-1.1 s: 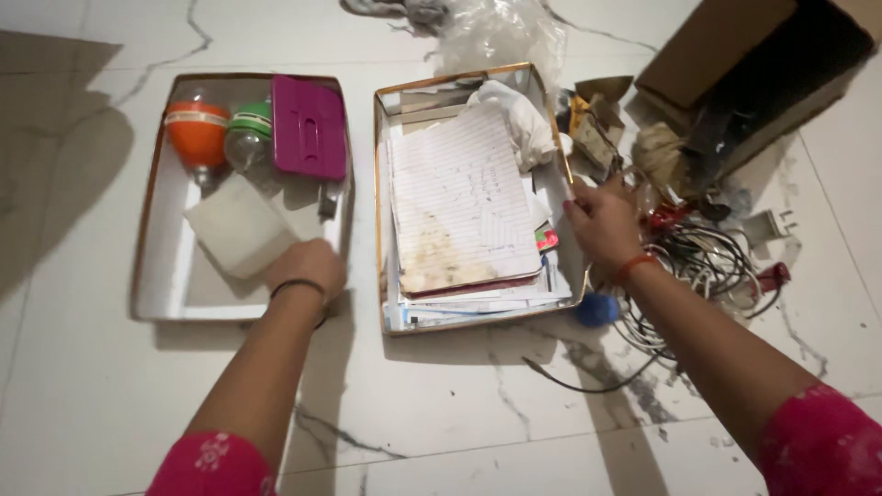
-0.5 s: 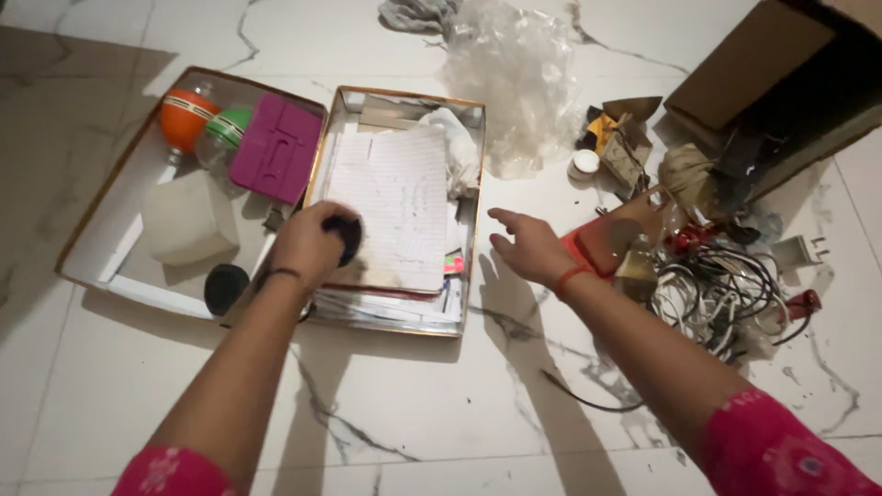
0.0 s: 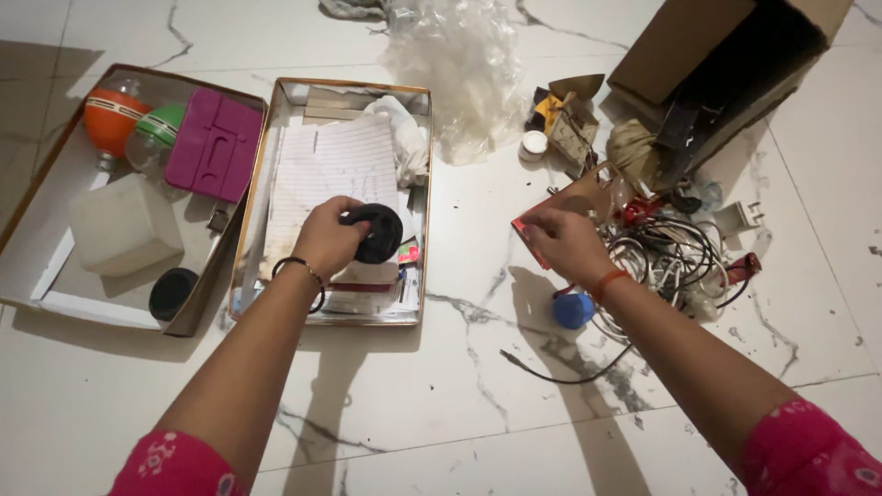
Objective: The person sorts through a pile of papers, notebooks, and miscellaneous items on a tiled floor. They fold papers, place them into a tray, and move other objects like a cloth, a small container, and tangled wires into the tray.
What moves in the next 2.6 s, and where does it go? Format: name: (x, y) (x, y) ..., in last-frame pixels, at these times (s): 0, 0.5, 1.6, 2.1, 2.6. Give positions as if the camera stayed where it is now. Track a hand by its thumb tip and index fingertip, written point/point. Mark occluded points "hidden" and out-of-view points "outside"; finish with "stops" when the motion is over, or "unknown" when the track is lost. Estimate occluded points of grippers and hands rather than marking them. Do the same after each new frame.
round black lid: (373, 233) (403, 269) stops
small blue bulb: (572, 310) (572, 310) (572, 310) (582, 303) (611, 256)
left hand: (368, 226)/(365, 214) (379, 259)/(368, 239) (564, 245)/(535, 232) (528, 285)/(532, 243) (527, 273)/(539, 219)
right hand: (529, 230)/(526, 220) (556, 222)/(555, 216) (565, 253)/(541, 255) (587, 329)/(569, 285) (600, 279)/(600, 238)

